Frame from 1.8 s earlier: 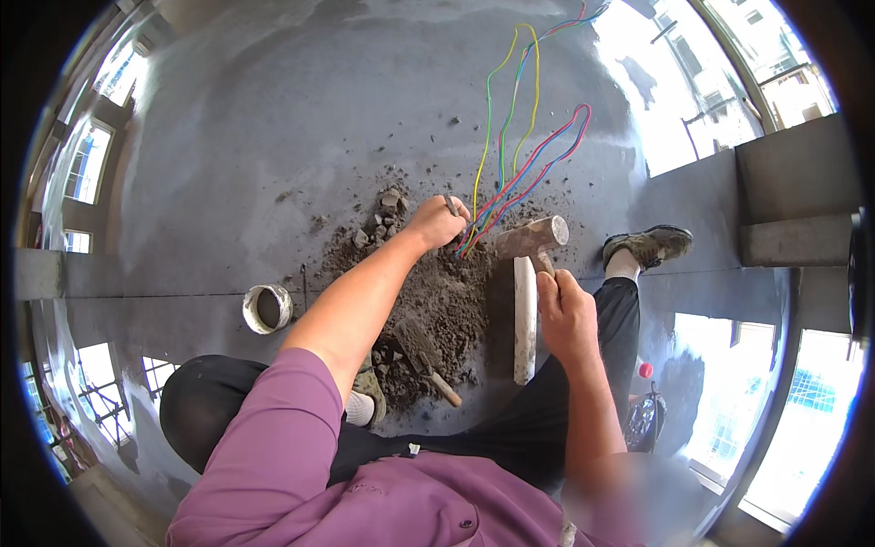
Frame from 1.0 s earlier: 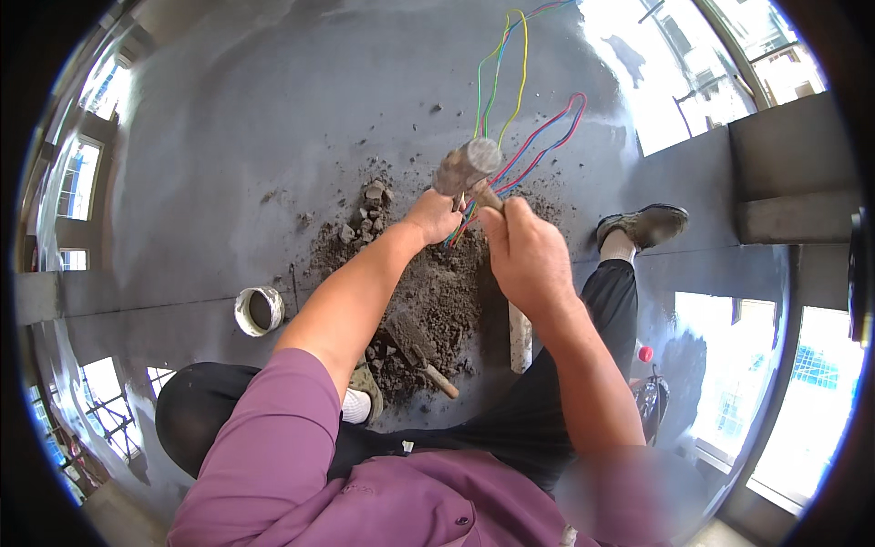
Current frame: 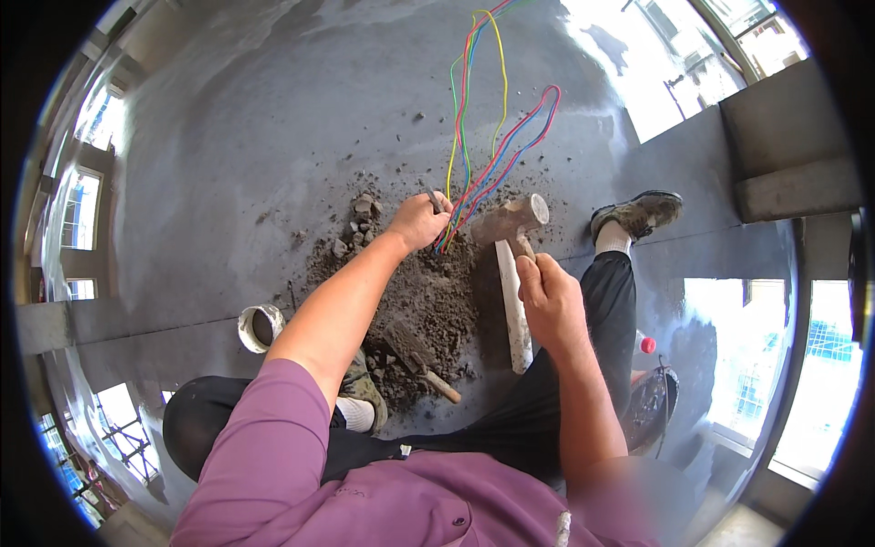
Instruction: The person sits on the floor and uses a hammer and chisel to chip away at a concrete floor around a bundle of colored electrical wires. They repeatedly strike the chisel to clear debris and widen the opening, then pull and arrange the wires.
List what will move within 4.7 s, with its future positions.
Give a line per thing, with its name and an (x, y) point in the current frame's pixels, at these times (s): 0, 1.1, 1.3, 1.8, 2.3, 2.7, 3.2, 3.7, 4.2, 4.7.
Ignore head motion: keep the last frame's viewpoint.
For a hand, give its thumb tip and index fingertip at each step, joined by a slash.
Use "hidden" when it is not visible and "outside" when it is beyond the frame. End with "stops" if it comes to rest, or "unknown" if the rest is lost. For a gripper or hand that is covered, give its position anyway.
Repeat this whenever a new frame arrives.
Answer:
club hammer with wooden handle: (513, 223) (489, 220) (527, 252) (506, 215) (429, 209) (510, 253) (516, 260) (515, 262) (500, 291) (412, 369)
steel chisel: (436, 204) (417, 205) (416, 198) (425, 219) (413, 222) (404, 224) (414, 261) (409, 249) (421, 285) (416, 282)
left hand: (448, 216)/(448, 212) (432, 218)/(430, 215) (427, 208)/(426, 205) (437, 227)/(434, 220) (442, 228)/(439, 228) (412, 229)/(412, 225) (421, 257)/(419, 258) (421, 251)/(416, 250) (431, 284)/(430, 275) (425, 280)/(427, 270)
right hand: (523, 260)/(535, 281) (501, 259)/(517, 274) (534, 291)/(537, 311) (510, 268)/(520, 275) (448, 246)/(469, 250) (516, 291)/(523, 309) (524, 297)/(524, 317) (519, 301)/(521, 316) (495, 332)/(508, 330) (444, 359)/(450, 358)

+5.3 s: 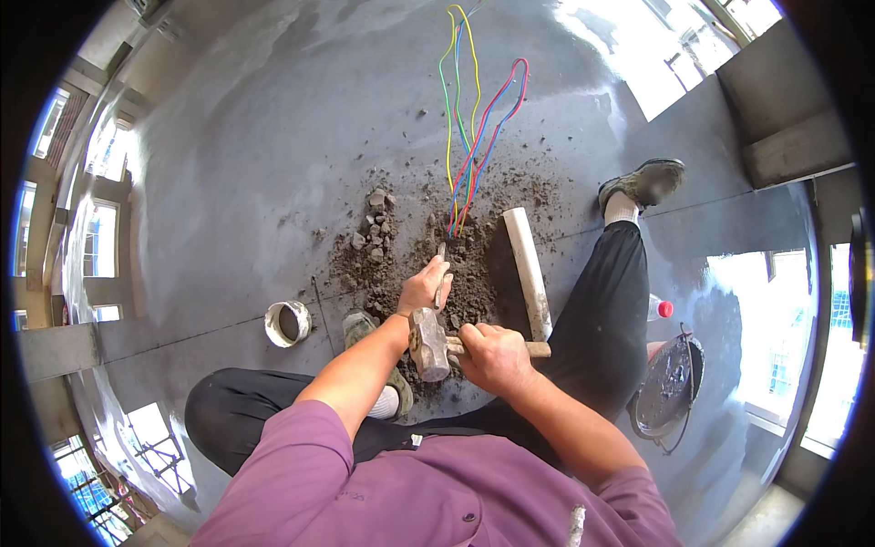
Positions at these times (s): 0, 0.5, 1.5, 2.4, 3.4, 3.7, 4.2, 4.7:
club hammer with wooden handle: (431, 345) (440, 348) (443, 348) (433, 352) (435, 348) (441, 336) (448, 327) (443, 334)
steel chisel: (440, 273) (444, 279) (442, 277) (440, 277) (441, 272) (440, 273) (408, 242) (417, 235)
left hand: (448, 277)/(446, 266) (451, 276)/(451, 270) (452, 276)/(449, 270) (447, 278)/(448, 267) (451, 290)/(447, 271) (448, 277)/(449, 266) (415, 226)/(423, 232) (424, 225)/(428, 230)

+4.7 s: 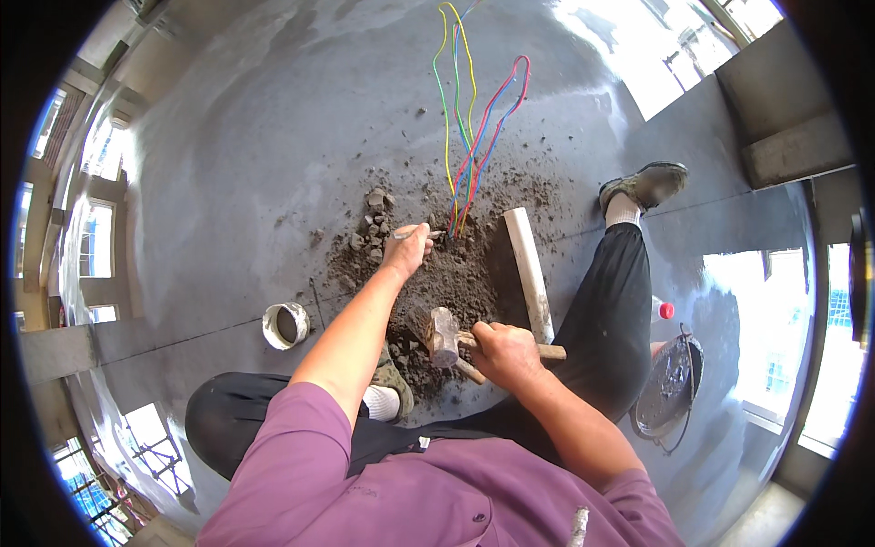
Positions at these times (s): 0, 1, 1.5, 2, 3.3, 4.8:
club hammer with wooden handle: (444, 336) (445, 334) (453, 329) (446, 329) (445, 330) (481, 233)
steel chisel: (417, 235) (421, 228) (415, 234) (440, 268) (413, 249) (453, 254)
left hand: (424, 225)/(428, 230) (434, 224)/(437, 231) (427, 228)/(433, 235) (444, 259)/(450, 267) (416, 230)/(426, 242) (465, 258)/(460, 256)
right hand: (472, 346)/(483, 340) (475, 344)/(485, 339) (478, 341)/(490, 337) (474, 340)/(487, 336) (475, 342)/(486, 335) (484, 264)/(507, 270)

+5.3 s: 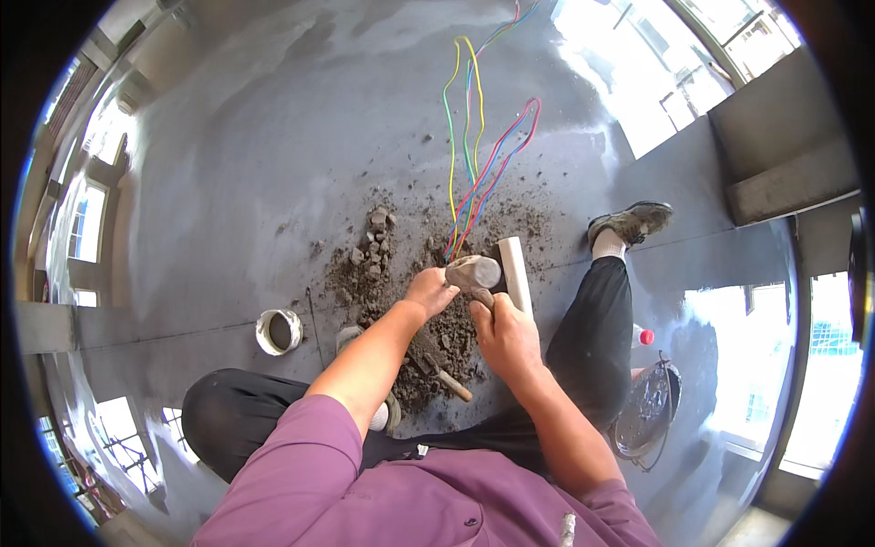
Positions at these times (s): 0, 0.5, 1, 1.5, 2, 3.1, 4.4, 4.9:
club hammer with wooden handle: (473, 275) (457, 295) (458, 320) (505, 292) (513, 232) (458, 266) (470, 268) (497, 268)
steel chisel: (446, 283) (444, 293) (442, 304) (416, 270) (444, 249) hidden hidden (455, 290)
left hand: (463, 283)/(458, 282) (455, 287)/(451, 293) (446, 310)/(449, 299) (432, 266)/(433, 273) (447, 263)/(438, 268) (442, 279)/(440, 275) (469, 279)/(461, 272) (466, 283)/(461, 285)
right hand: (475, 307)/(493, 315) (463, 327)/(482, 332) (464, 347)/(482, 350) (501, 320)/(508, 328) (513, 267)/(521, 272) (465, 294)/(483, 302) (476, 299)/(498, 305) (502, 297)/(515, 310)

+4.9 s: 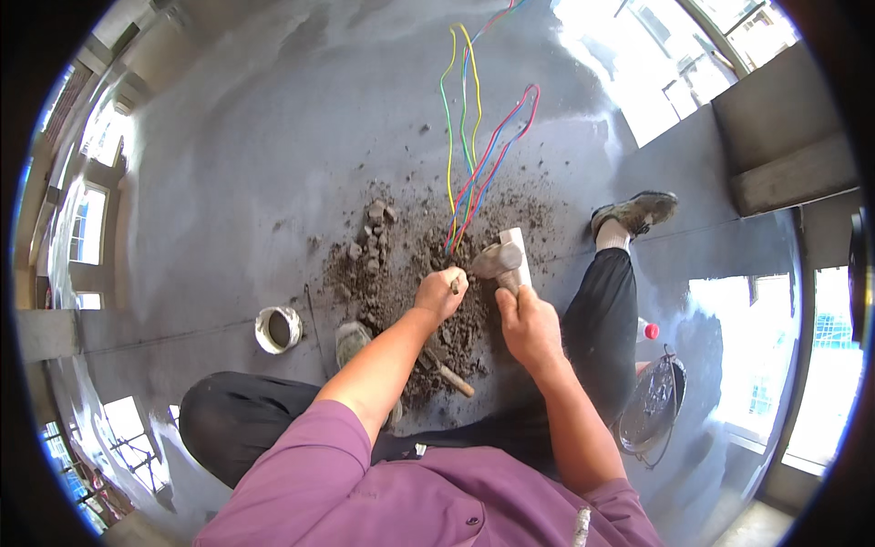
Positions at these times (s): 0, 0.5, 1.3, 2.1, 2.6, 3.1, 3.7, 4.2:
club hammer with wooden handle: (498, 263) (550, 273) (595, 231) (555, 206) (556, 227) (586, 224) stops
steel chisel: (455, 284) (432, 288) (502, 265) (497, 243) (463, 233) (429, 251) (418, 248) (445, 229)
left hand: (466, 277)/(462, 279) (444, 282)/(442, 275) (498, 263)/(485, 266) (499, 247)/(481, 251) (481, 243)/(460, 249) (441, 245)/(436, 257) (433, 234)/(421, 252) (457, 234)/(438, 238)
right hand: (503, 292)/(516, 305) (540, 279)/(532, 292) (585, 258)/(583, 270) (561, 235)/(554, 256) (553, 259)/(547, 283) (578, 255)/(567, 280) stops

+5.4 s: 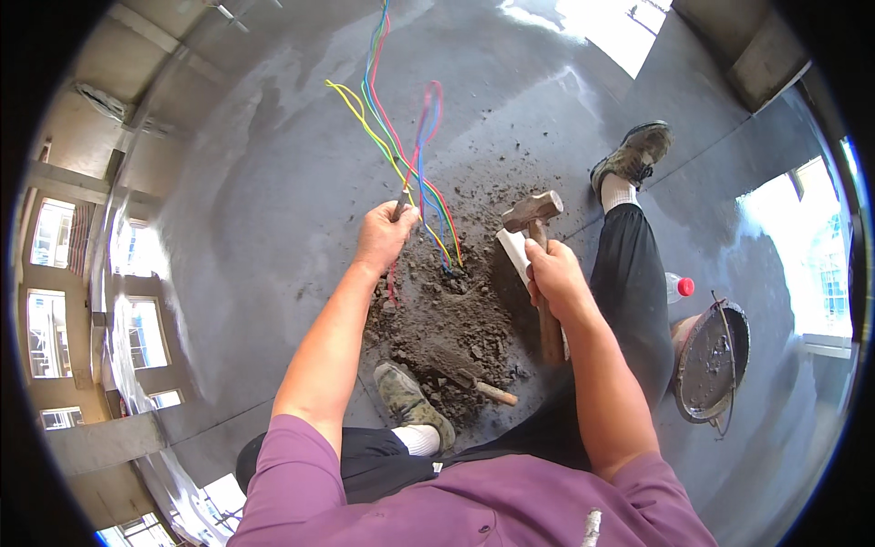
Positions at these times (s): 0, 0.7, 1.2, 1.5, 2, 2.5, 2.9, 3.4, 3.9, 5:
club hammer with wooden handle: (533, 215) (547, 282) stops
steel chisel: (401, 205) (312, 247) (358, 239) (341, 236) (293, 216) (351, 210) (302, 210) (396, 339) (483, 293) (464, 307)
bundle of colored electrical wires: (416, 175) (390, 183) (428, 197) (422, 191) (371, 117) (347, 150) (371, 156) (410, 172) stops
left hand: (416, 210)/(415, 219) (326, 261)/(319, 268) (370, 262)/(374, 252) (369, 272)/(364, 213) (326, 239)/(327, 188) (365, 220)/(371, 184) (315, 211)/(341, 203) (418, 362)/(421, 308) (313, 431)/(304, 369) (285, 419)/(284, 368)
right hand: (528, 243)/(529, 260) (444, 182)/(445, 189) (441, 159)/(441, 177) (427, 138)/(423, 144) (305, 3)/(364, 46) (234, 122)/(287, 100) (421, 85)/(441, 98) (415, 310)/(385, 328) (477, 287)/(475, 301) (464, 311)/(460, 319)

